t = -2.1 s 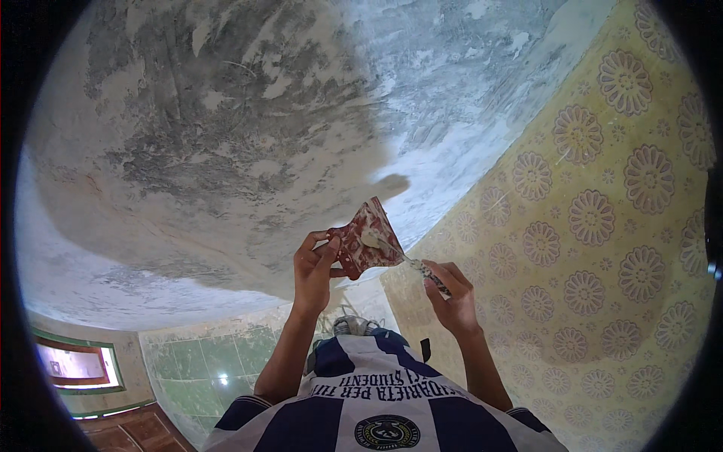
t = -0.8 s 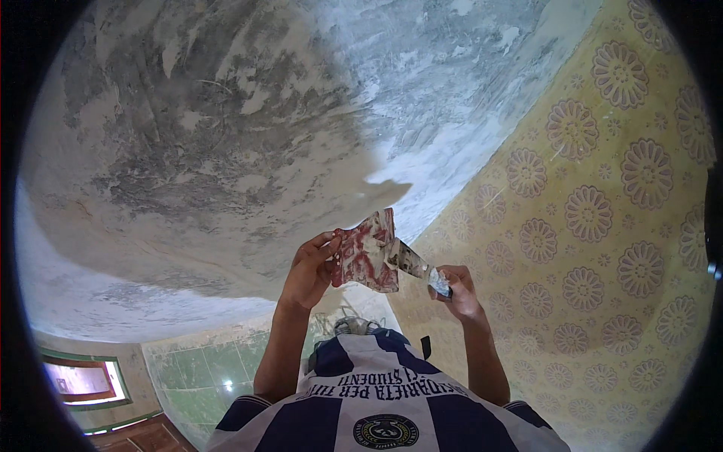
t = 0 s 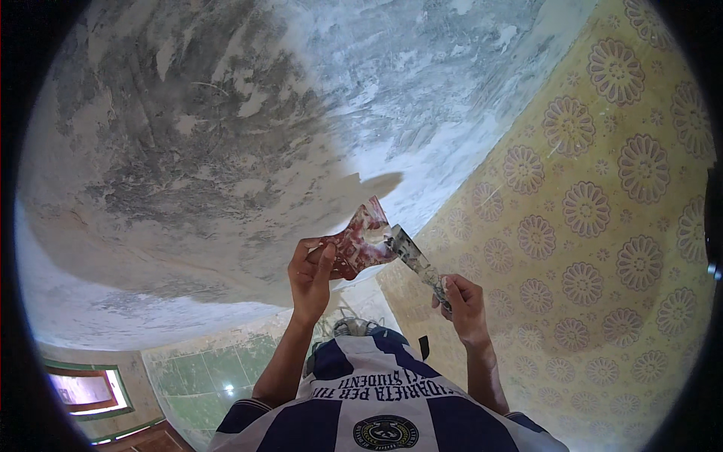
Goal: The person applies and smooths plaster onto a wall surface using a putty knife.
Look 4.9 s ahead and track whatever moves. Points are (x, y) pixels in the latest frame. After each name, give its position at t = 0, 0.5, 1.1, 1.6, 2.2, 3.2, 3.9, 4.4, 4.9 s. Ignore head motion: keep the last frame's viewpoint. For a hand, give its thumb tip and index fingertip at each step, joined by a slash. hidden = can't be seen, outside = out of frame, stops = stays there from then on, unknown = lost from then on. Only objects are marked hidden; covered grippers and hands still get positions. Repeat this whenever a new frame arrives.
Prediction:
wide red plaster scraper: (360, 242) (363, 259) (360, 269) (352, 248) (355, 242) (352, 255) (356, 245) (352, 259) (356, 260)
narrow metal putty knife: (420, 266) (426, 264) (408, 259) (426, 260) (402, 270) (430, 259) (405, 270) (414, 264) (408, 266)
left hand: (327, 246)/(326, 241) (327, 247)/(334, 243) (328, 244)/(336, 242) (320, 244)/(324, 240) (340, 254)/(339, 245) (320, 243)/(330, 239) (331, 260)/(326, 252) (319, 240)/(330, 237) (327, 241)/(336, 237)
right hand: (447, 280)/(433, 284) (439, 280)/(436, 263) (435, 278)/(425, 256) (454, 280)/(444, 269) (426, 282)/(410, 283) (451, 278)/(448, 259) (432, 285)/(414, 283) (435, 284)/(432, 265) (434, 285)/(427, 264)

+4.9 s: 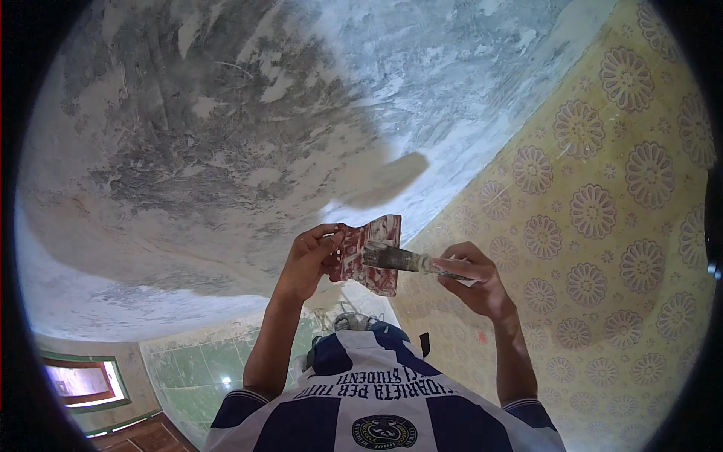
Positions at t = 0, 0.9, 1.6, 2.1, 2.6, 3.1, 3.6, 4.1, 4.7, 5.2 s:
wide red plaster scraper: (366, 254) (365, 237) (366, 239) (366, 264) (366, 256) (366, 239) (369, 241) (369, 243) (369, 239) (363, 237)
narrow metal putty knife: (418, 262) (416, 265) (432, 261) (432, 265) (419, 264) (420, 260) (413, 271) (415, 272) (408, 278) (410, 264)
right hand: (443, 281)/(438, 260) (449, 283)/(430, 284) (465, 282)/(451, 271) (459, 281)/(453, 264) (431, 285)/(434, 264) (439, 291)/(434, 272) (423, 289)/(422, 268) (426, 290)/(425, 270) (423, 295)/(423, 276) (431, 288)/(426, 275)

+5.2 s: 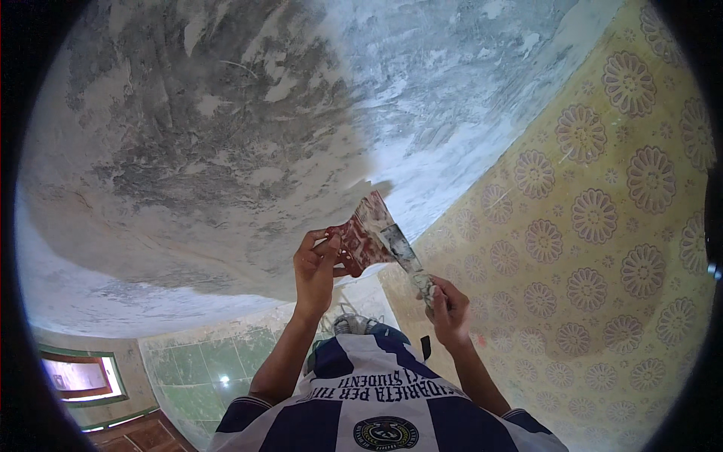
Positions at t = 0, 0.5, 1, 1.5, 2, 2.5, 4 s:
wide red plaster scraper: (364, 237) (371, 243) (367, 259) (369, 260) (365, 259) (357, 246) (361, 249)
narrow metal putty knife: (410, 264) (415, 264) (422, 267) (423, 262) (435, 248) (441, 265) (456, 259)
left hand: (335, 239)/(335, 233) (344, 250)/(343, 242) (339, 239)/(350, 237) (345, 241)/(356, 238) (338, 243)/(350, 238) (323, 236)/(332, 232) (333, 236)/(343, 231)
right hand: (431, 289)/(426, 277) (439, 279)/(420, 277) (439, 286)/(437, 266) (435, 284)/(438, 261) (454, 268)/(441, 258) (464, 271)/(448, 279) (467, 278)/(470, 259)

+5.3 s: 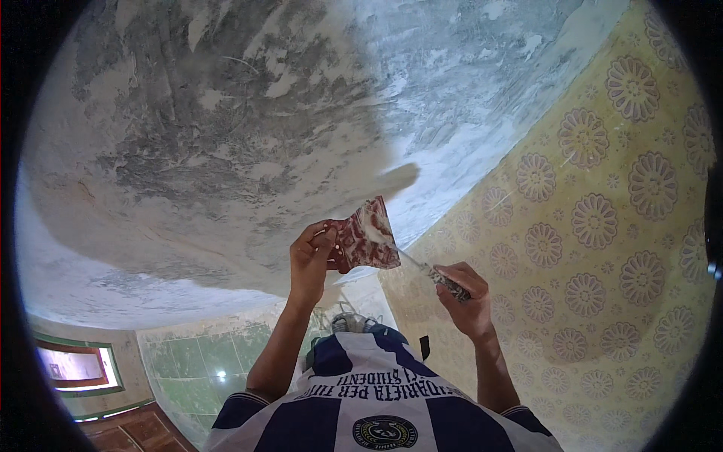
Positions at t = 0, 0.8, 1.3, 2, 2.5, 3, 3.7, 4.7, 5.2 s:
wide red plaster scraper: (365, 238) (357, 244) (355, 236) (367, 261) (359, 253) (360, 253) (375, 259) (375, 230) (406, 242)
narrow metal putty knife: (429, 271) (402, 256) (398, 269) (416, 254) (430, 251) (408, 269) (402, 241) (443, 269) (447, 256)
left hand: (331, 233)/(334, 225) (329, 232)/(333, 226) (327, 231)/(329, 224) (340, 241)/(349, 238) (330, 237)/(341, 234) (334, 238)/(345, 234) (350, 243)/(362, 239) (341, 227)/(343, 221) (378, 242)/(376, 231)
right hand: (438, 287)/(440, 265) (421, 283)/(418, 262) (414, 294)/(412, 272) (432, 277)/(432, 254) (442, 277)/(438, 261) (425, 268)/(417, 283) (414, 268)/(414, 241) (472, 289)/(452, 286) (475, 271)/(458, 269)

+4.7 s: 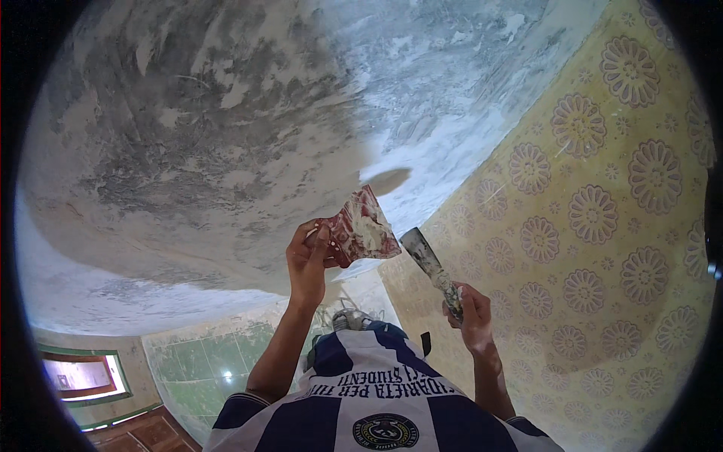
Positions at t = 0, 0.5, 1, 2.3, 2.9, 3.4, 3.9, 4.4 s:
wide red plaster scraper: (360, 231) (393, 242) (395, 251) (396, 241) (400, 269) (392, 255) (394, 236) (393, 232)
narrow metal putty knife: (433, 269) (436, 255) (438, 256) (436, 259) (451, 254) (462, 256) (448, 262) (437, 256)
left hand: (324, 230)/(327, 223) (364, 243)/(362, 232) (369, 237)/(376, 233) (381, 255)/(376, 249) (375, 252)/(384, 246) (362, 247)/(370, 240) (366, 243)/(362, 233) (365, 251)/(368, 241)
right hand: (463, 289)/(443, 286) (466, 270)/(448, 268) (463, 273)/(458, 254) (468, 273)/(446, 271) (467, 274)/(470, 254) (475, 275)/(477, 259) (476, 275)/(459, 276) (466, 268)/(449, 268)

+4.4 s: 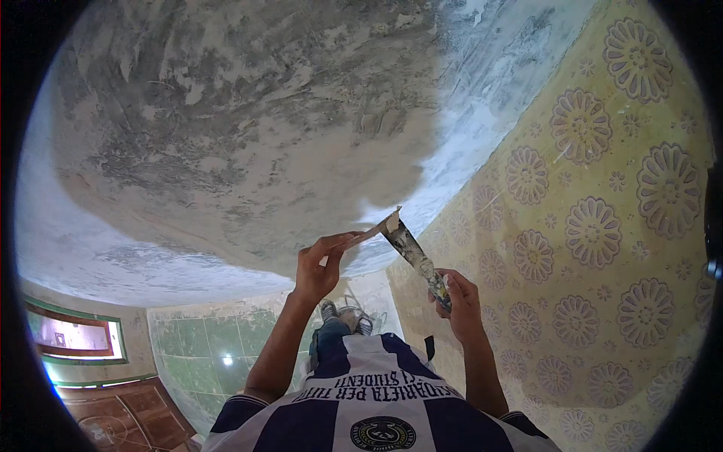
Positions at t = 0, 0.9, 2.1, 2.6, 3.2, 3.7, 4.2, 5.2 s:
wide red plaster scraper: (372, 229) (368, 257) (367, 233) (361, 231) (364, 258) (355, 253) (360, 225) (380, 248)
narrow metal putty knife: (418, 260) (419, 264) (413, 265) (406, 261) (432, 266) (420, 273) (428, 272) (440, 265)
left hand: (342, 245)/(345, 235) (343, 235)/(354, 232) (344, 243)/(339, 234) (332, 245)/(329, 237) (335, 238)/(346, 234) (329, 236)/(342, 230) (329, 229)/(328, 222) (347, 237)/(350, 228)
right hand: (447, 276)/(430, 274) (443, 287)/(442, 265) (443, 283)/(424, 282) (437, 281)/(419, 278) (447, 291)/(448, 269) (441, 292)/(439, 273) (458, 294)/(442, 289) (465, 290)/(453, 278)

